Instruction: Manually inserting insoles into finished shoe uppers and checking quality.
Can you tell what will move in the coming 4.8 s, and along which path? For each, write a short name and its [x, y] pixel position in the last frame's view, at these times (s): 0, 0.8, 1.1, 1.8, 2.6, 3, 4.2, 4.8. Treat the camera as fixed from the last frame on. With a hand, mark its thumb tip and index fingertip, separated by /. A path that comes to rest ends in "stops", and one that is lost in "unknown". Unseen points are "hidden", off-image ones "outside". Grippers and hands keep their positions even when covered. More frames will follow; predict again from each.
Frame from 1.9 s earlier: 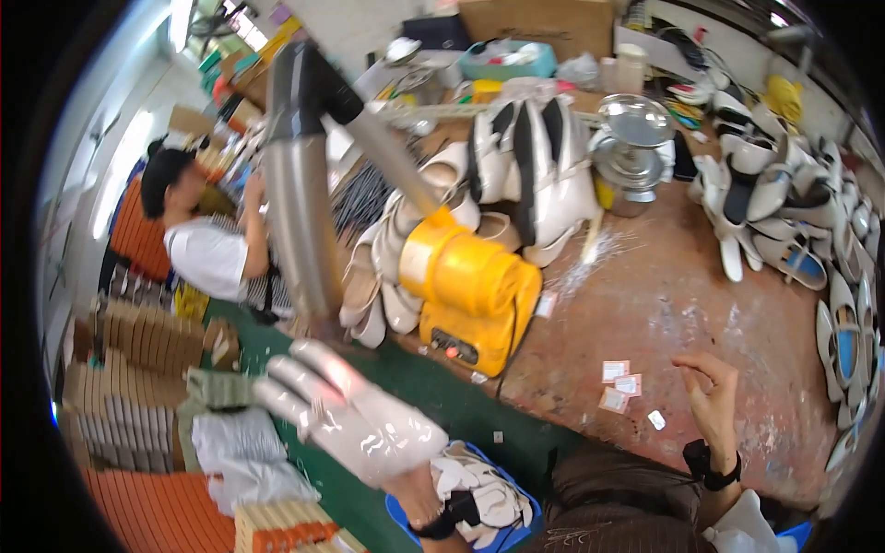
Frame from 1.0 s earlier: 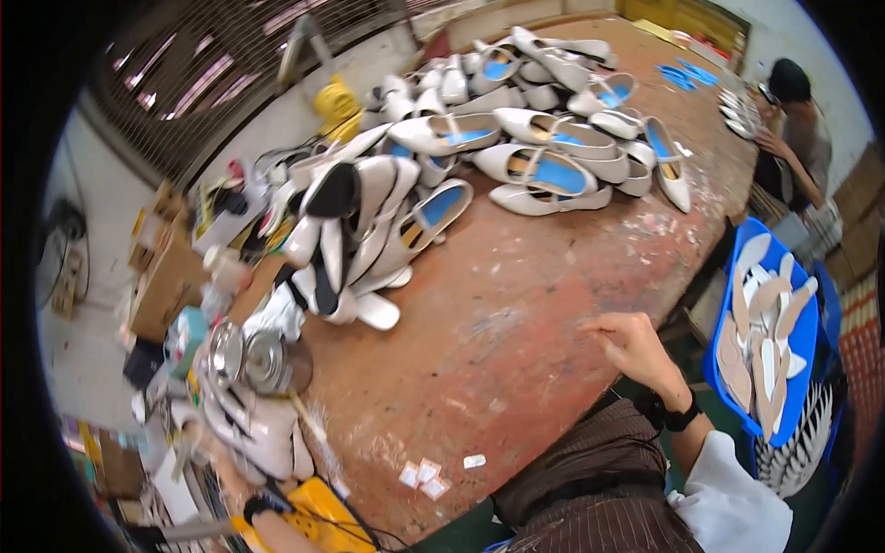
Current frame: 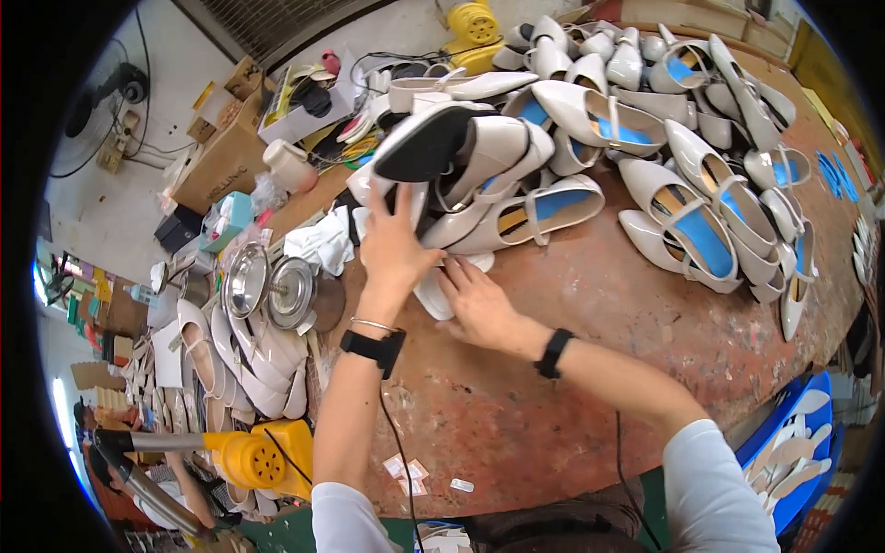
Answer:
cream strap shoe with blue lining: hidden [456, 159] [429, 287] [441, 349] [381, 359] [381, 372] stops
cream pointed strap shoe: hidden [492, 228] [492, 228] [492, 228] [492, 228] [492, 228] [511, 479] [520, 473]
beige and white insole: hidden [581, 327] [656, 342] [689, 349] [678, 394] [674, 438] [543, 480] [548, 477]
beige and white insole: hidden hidden [667, 366] [668, 347] stops
beige and white insole: hidden hidden [666, 399] [684, 391] [708, 379] stops
left hand: [434, 254]/[406, 180] [458, 266]/[480, 221] [455, 390]/[469, 369] [663, 393]/[646, 353] [368, 379]/[358, 371] [511, 342]/[510, 280] [515, 524]/[424, 515] [477, 511]/[469, 497]
right hand: [445, 310]/[443, 270] [626, 359]/[618, 304] [694, 362]/[705, 335] [801, 394]/[797, 366] [690, 362]/[678, 367] [695, 406]/[673, 381] [504, 508]/[495, 500] [509, 510]/[492, 502]

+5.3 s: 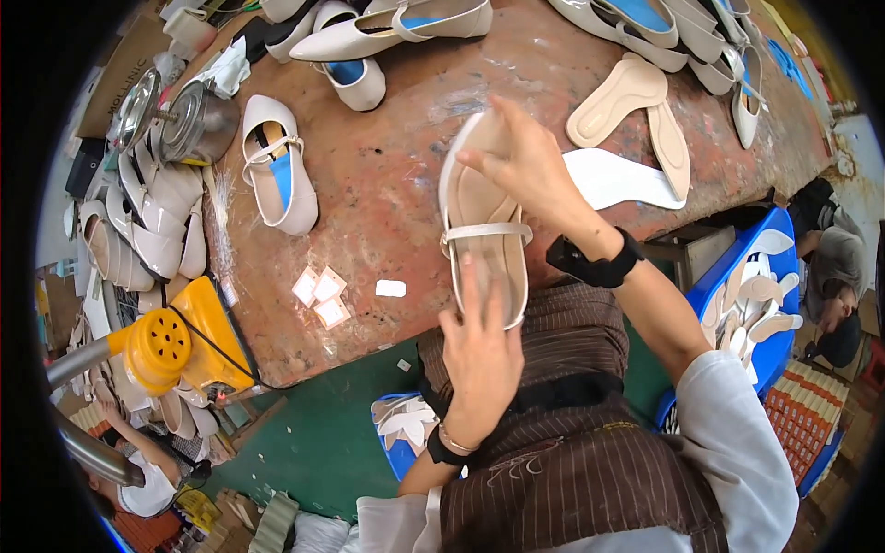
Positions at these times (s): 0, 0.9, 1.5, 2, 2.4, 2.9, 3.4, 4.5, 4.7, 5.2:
cream pointed strap shoe: [484, 228] [472, 212] [448, 234] [340, 247] stops
cream pointed strap shoe: [351, 72] [351, 72] [351, 72] [351, 72] [311, 84] [520, 265] [499, 270] [510, 208] [499, 205] [502, 201]
beige and white insole: [487, 207] [470, 232] [454, 249] [352, 259] stops
beige and white insole: [622, 180] [622, 180] [622, 180] [606, 140] [692, 107] [698, 198] [578, 245] [519, 194] [508, 221] [505, 218]
left hand: [507, 320]/[490, 278] [522, 325]/[511, 298] [486, 336]/[475, 311] [381, 149]/[355, 118] [309, 66]/[298, 75] [454, 317]/[451, 308] [507, 333]/[387, 269] [523, 310]/[498, 272] [529, 308]/[524, 271] [533, 305]/[529, 269]
right hand: [485, 169]/[485, 148] [480, 241]/[476, 202] [521, 230]/[495, 202] [642, 182]/[640, 173] [710, 137]/[692, 105] [709, 187]/[671, 159] [516, 300]/[503, 286] [551, 173]/[541, 141] [520, 197]/[506, 155] [522, 226]/[514, 195]

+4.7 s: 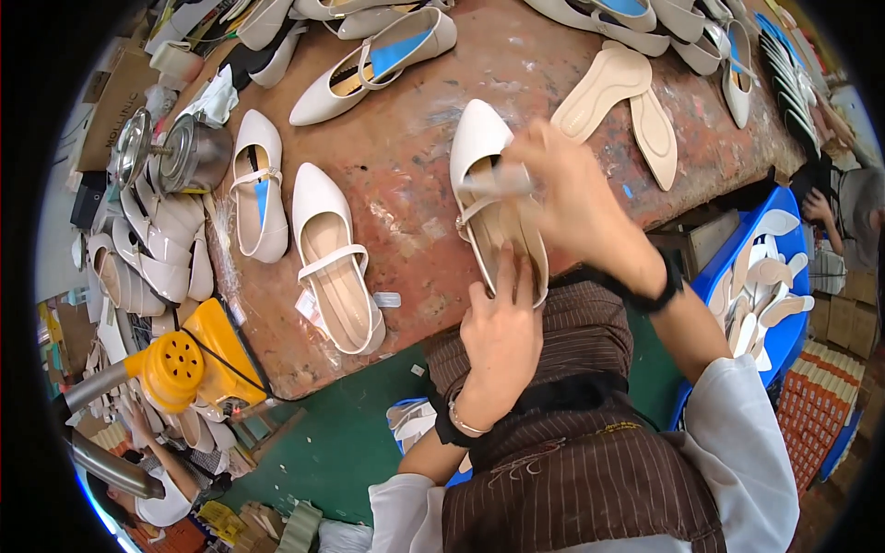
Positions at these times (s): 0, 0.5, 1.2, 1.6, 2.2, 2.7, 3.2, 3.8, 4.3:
cream pointed strap shoe: [494, 205] [499, 200] [494, 195] [339, 187] [331, 238] stops
cream pointed strap shoe: outside outside outside outside outside outside outside hidden [528, 211]
cream strap shoe with blue lining: outside outside outside outside outside [309, 4] [289, 52] stops
beige and white insole: [501, 221] [501, 220] [504, 239] [339, 222] [332, 260] stops
beige and white insole: [600, 93] [600, 93] [600, 93] [600, 93] [743, 65] [658, 158] [640, 153] [667, 158] [718, 199]
left hand: [531, 307]/[524, 270] [535, 303]/[529, 267] [540, 304]/[532, 268] [392, 331]/[369, 329] [305, 207]/[275, 181] [307, 33]/[295, 28] outside unknown
right hand: [512, 196]/[496, 154] [518, 225]/[508, 194] [485, 189]/[489, 181] [610, 121]/[577, 76] [781, 69]/[749, 35] [689, 135]/[639, 124] [668, 125]/[622, 123] [698, 135]/[644, 131] [739, 196]/[697, 159]

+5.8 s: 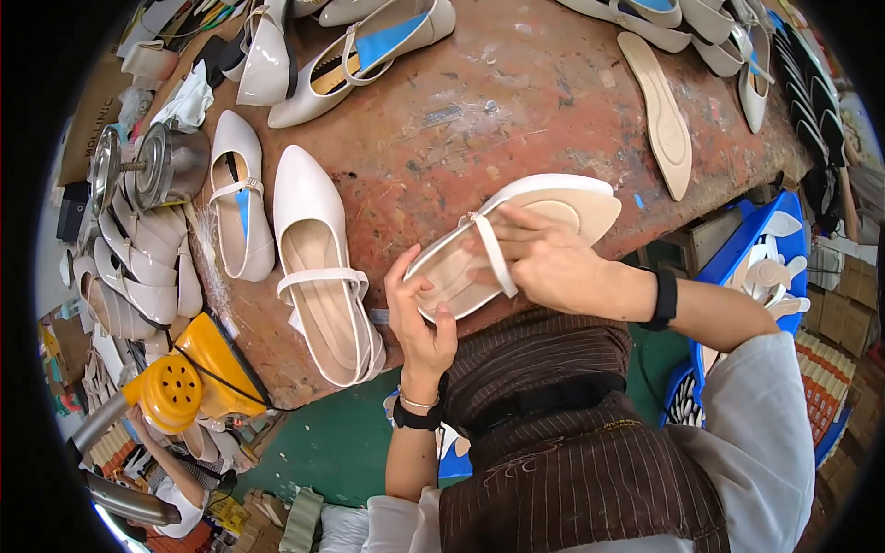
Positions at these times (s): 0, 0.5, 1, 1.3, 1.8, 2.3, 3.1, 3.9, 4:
cream pointed strap shoe: [491, 249] [526, 212] [527, 200] [527, 199] [520, 201] [420, 202] [293, 265] stops
cream pointed strap shoe: outside outside outside outside outside outside outside outside [444, 239]
beige and white insole: [532, 232] [534, 241] [530, 223] [527, 235] [523, 253] [419, 247] [302, 291] stops
beige and white insole: [658, 115] [658, 115] [658, 115] [658, 115] [658, 115] [658, 115] [719, 191] [651, 178] [595, 200]
left hand: [446, 300]/[427, 284] [554, 317]/[544, 276] [555, 319]/[545, 284] [557, 317]/[549, 281] [549, 317]/[542, 275] [444, 348]/[429, 353] [688, 123]/[681, 74] [439, 351]/[428, 333] [461, 329]/[452, 315]
right hand: [504, 291]/[478, 274] [548, 222]/[547, 203] [522, 231]/[534, 201] [511, 215]/[529, 188] [502, 200]/[511, 181] [595, 166]/[568, 141] [743, 165]/[709, 142] [683, 204]/[651, 171] [620, 231]/[610, 190]

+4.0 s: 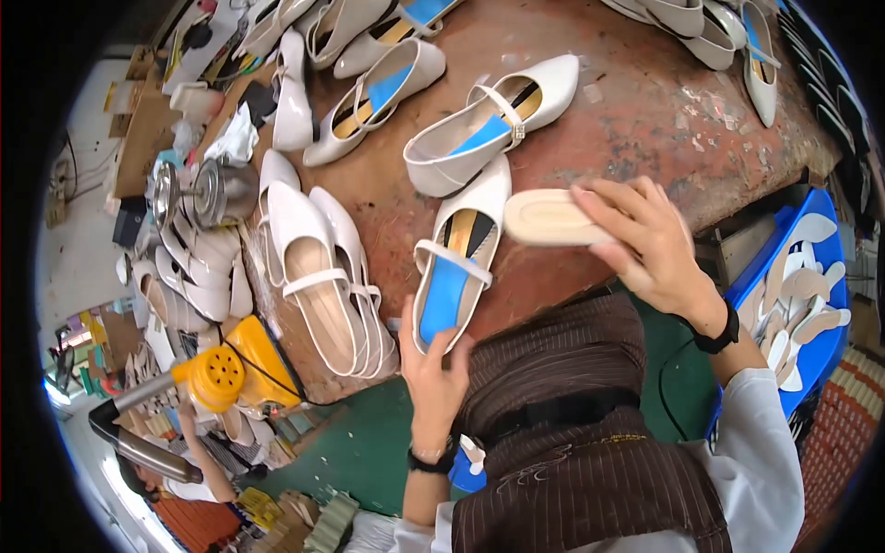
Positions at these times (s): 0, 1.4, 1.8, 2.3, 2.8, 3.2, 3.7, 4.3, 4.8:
cream pointed strap shoe: [354, 270] [354, 270] [354, 270] [354, 270] [354, 270] [354, 270] [347, 289] [341, 308] [352, 513]
cream pointed strap shoe: hidden hidden hidden hidden hidden hidden hidden [323, 315] [304, 488]
cream pointed strap shoe: [315, 281] [315, 281] [315, 281] [315, 281] [315, 281] [315, 281] [315, 281] [342, 295] [310, 445]
cream pointed strap shoe: [456, 260] [509, 290] [558, 254] [566, 251] [574, 246] [590, 234] [603, 275] [449, 207] [384, 346]
beige and white insole: [574, 218] [533, 275] [541, 279] [545, 276] [554, 287] [564, 282] [558, 326] [388, 268] hidden
left hand: [463, 340]/[453, 327] [451, 335]/[431, 320] [550, 358]/[545, 318] [556, 353]/[555, 310] [561, 356]/[554, 310] [567, 358]/[555, 307] [315, 337]/[337, 317] [308, 335]/[349, 304] [305, 473]/[304, 431]
right hand: [595, 247]/[582, 207] [508, 319]/[487, 303] [553, 253]/[546, 217] [554, 264]/[541, 220] [545, 247]/[546, 209] [554, 239]/[552, 228] [547, 360]/[537, 321] [383, 325]/[386, 273] [327, 407]/[329, 412]

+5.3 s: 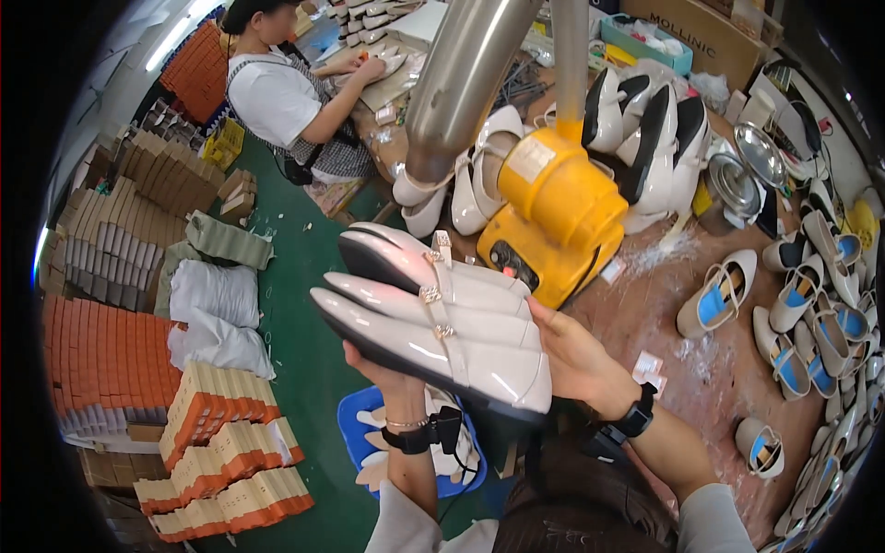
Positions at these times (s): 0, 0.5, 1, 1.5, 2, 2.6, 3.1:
cream pointed strap shoe: [429, 357] [409, 264] [403, 340] [423, 254] [402, 316] [480, 312] [473, 290]
cream pointed strap shoe: [436, 315] [416, 233] [407, 296] [407, 286] [407, 275] [461, 301] [448, 280]
cream pointed strap shoe: [436, 283] [423, 199] [413, 250] [413, 244] [413, 239] [441, 290] [420, 266]
cream pointed strap shoe: [442, 259] [436, 184] [424, 230] [425, 224] [427, 218] [406, 277] [386, 241]
left hand: [335, 342]/[356, 296] [322, 246]/[349, 216] [311, 311]/[335, 266] [335, 232]/[372, 206] [314, 292]/[342, 256] [404, 341]/[438, 320] [399, 293]/[451, 272]
right hand: [529, 297]/[484, 306] [497, 213]/[454, 226] [507, 261]/[463, 280] [509, 215]/[464, 223] [474, 257]/[451, 258] [473, 426]/[456, 362] [691, 386]/[691, 373]

